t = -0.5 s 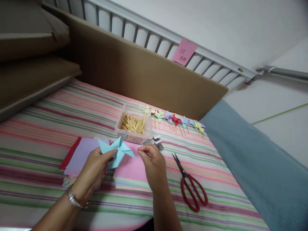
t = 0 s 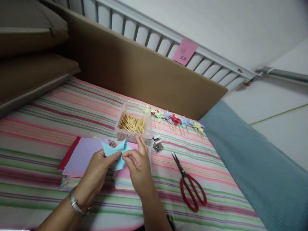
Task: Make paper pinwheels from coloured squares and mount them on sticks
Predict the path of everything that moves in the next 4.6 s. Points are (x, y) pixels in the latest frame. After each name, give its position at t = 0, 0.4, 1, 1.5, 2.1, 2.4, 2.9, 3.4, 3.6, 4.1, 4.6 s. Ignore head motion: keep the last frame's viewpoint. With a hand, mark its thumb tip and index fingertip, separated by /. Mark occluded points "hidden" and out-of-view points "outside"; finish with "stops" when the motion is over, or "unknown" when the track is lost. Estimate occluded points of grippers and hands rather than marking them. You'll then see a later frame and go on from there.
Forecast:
light blue paper pinwheel: (119, 153) (119, 154) (119, 155) (120, 157) (122, 160) (123, 159) (123, 160) (124, 158) (124, 156) (118, 155) (110, 154)
left hand: (123, 151)/(123, 150) (123, 152)/(124, 151) (124, 154)/(124, 150) (124, 155)/(124, 153) (125, 158)/(126, 155) (126, 157)/(126, 156) (127, 159)/(127, 154) (127, 157)/(126, 156) (125, 156)/(125, 158) (119, 154)/(120, 154) (111, 153)/(115, 155)
right hand: (125, 157)/(120, 158) (125, 157)/(121, 159) (125, 158)/(123, 158) (125, 159)/(125, 159) (126, 160)/(128, 161) (127, 159)/(128, 160) (127, 159)/(128, 161) (128, 158)/(129, 153) (128, 159)/(129, 144) (146, 125)/(144, 123) (138, 117)/(141, 116)

